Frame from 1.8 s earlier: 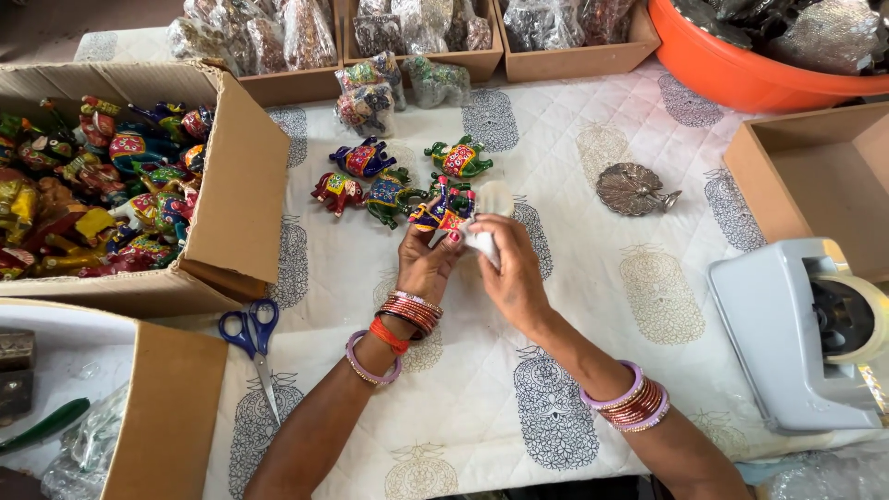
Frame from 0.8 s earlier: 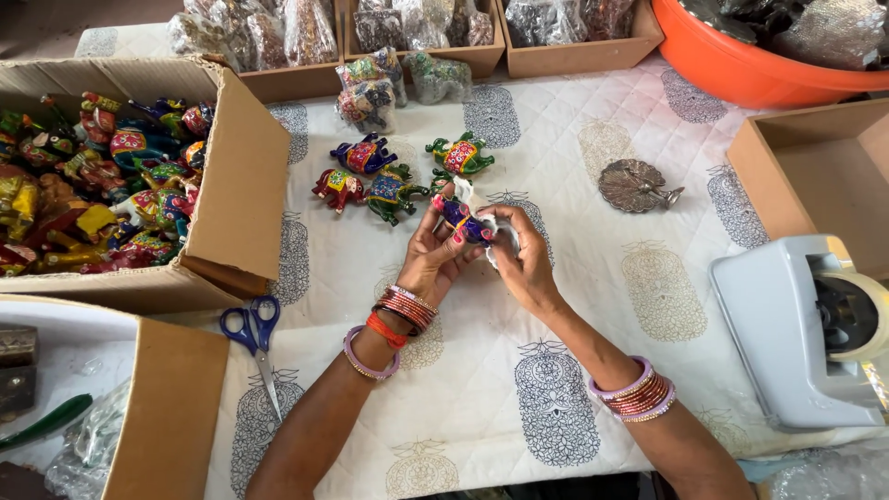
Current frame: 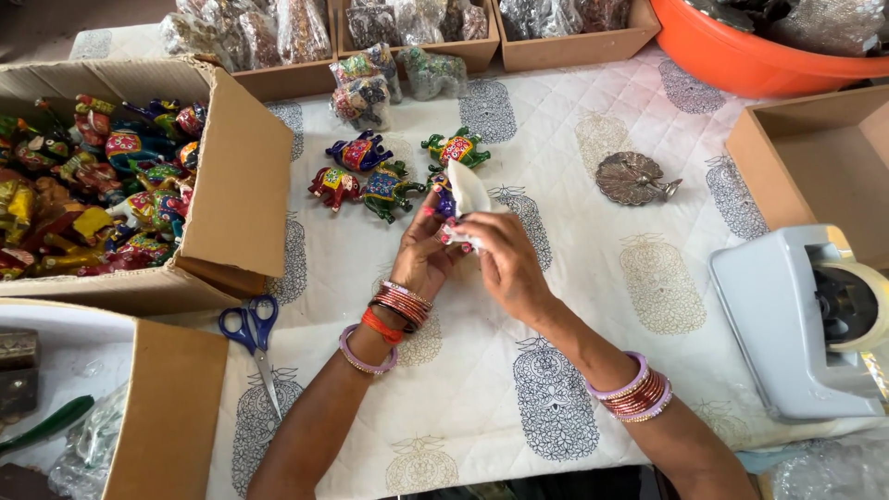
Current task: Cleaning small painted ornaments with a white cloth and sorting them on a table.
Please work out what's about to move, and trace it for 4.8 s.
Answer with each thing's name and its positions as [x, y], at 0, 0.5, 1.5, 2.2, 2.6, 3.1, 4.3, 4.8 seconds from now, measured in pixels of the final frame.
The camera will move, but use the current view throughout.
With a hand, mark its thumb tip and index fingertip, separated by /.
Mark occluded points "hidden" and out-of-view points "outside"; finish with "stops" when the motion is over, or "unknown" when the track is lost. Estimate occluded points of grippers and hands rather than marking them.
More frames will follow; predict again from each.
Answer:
purple painted animal figurine with red saddle: [447, 206] [472, 233] [471, 235] [464, 231] [470, 234] [469, 232] [443, 203] [441, 203]
white cleaning cloth: [468, 197] [486, 194] [476, 207] [485, 217] [501, 227] [505, 224] [473, 222] [469, 218]
left hand: [448, 236]/[438, 188] [464, 252]/[462, 198] [468, 257]/[461, 198] [465, 249]/[452, 195] [470, 250]/[461, 196] [469, 250]/[456, 195] [448, 237]/[440, 193] [450, 237]/[444, 196]
right hand: [480, 241]/[462, 229] [497, 236]/[479, 209] [501, 229]/[484, 212] [490, 238]/[475, 213] [496, 231]/[483, 206] [496, 225]/[490, 206] [474, 261]/[455, 237] [478, 264]/[448, 233]

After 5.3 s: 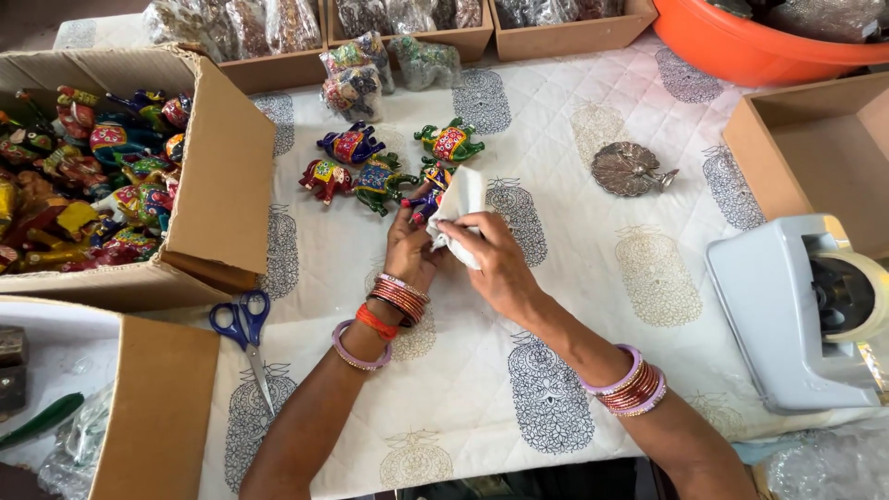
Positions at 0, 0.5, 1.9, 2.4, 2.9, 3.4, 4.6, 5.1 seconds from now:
purple painted animal figurine with red saddle: [429, 192] [428, 192] [439, 198] [473, 228] [469, 214] [466, 212] [463, 209] [463, 201]
white cleaning cloth: [460, 208] [457, 208] [468, 214] [488, 199] [502, 215] [495, 220] stops
left hand: [438, 222]/[430, 184] [438, 227]/[416, 183] [446, 222]/[421, 178] [464, 229]/[462, 196] [454, 224]/[455, 187] [454, 224]/[452, 187] [452, 217]/[455, 187] [447, 214]/[456, 186]
right hand: [469, 251]/[444, 220] [466, 250]/[446, 224] [473, 221]/[473, 182] [490, 216]/[483, 174] [493, 220]/[479, 199] [488, 223]/[484, 205] [486, 223]/[480, 211] [487, 224]/[484, 195]

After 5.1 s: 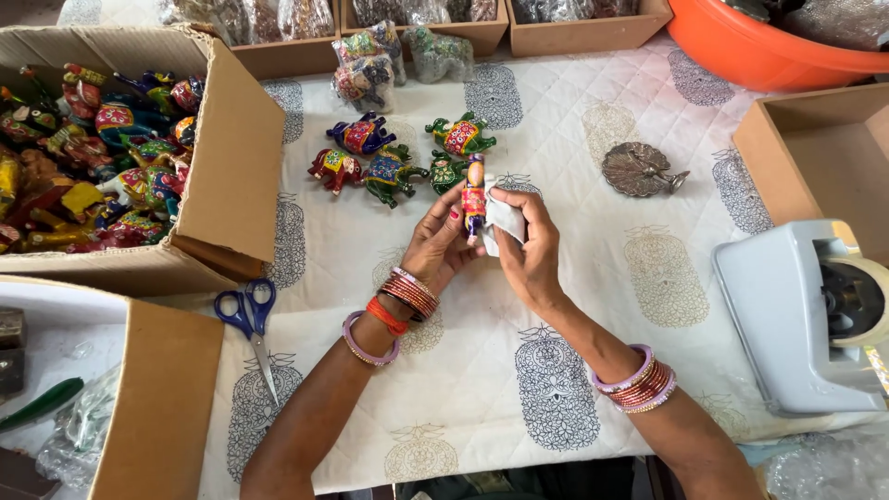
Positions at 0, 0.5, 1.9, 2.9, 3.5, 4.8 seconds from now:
purple painted animal figurine with red saddle: [474, 200] [476, 205] [480, 219] [458, 196] [460, 203] [498, 229]
white cleaning cloth: [503, 221] [499, 211] [510, 182] [485, 186] [504, 183] [606, 161]
left hand: [458, 212]/[467, 185] [455, 215]/[472, 195] [463, 217]/[479, 202] [442, 207]/[456, 190] [452, 212]/[461, 193] [478, 237]/[502, 215]
right hand: [498, 224]/[497, 194] [500, 222]/[490, 199] [509, 223]/[497, 198] [489, 239]/[461, 202] [505, 226]/[489, 182] [562, 189]/[570, 156]

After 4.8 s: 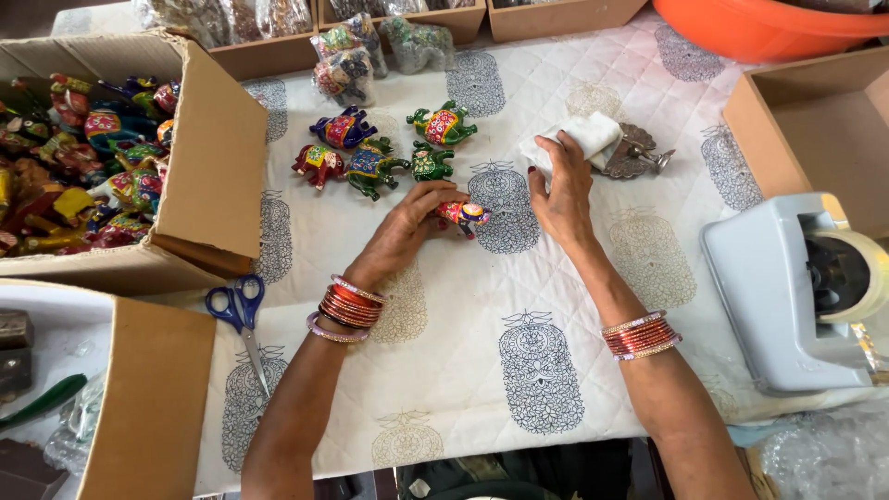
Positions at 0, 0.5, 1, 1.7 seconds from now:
purple painted animal figurine with red saddle: [463, 214] [521, 179] [526, 176] [523, 170]
left hand: [444, 223]/[467, 200] [492, 175]/[531, 161] [483, 179]/[534, 139] outside
right hand: [533, 172]/[539, 138] [532, 181]/[538, 141] [527, 183]/[538, 138] [548, 170]/[569, 111]

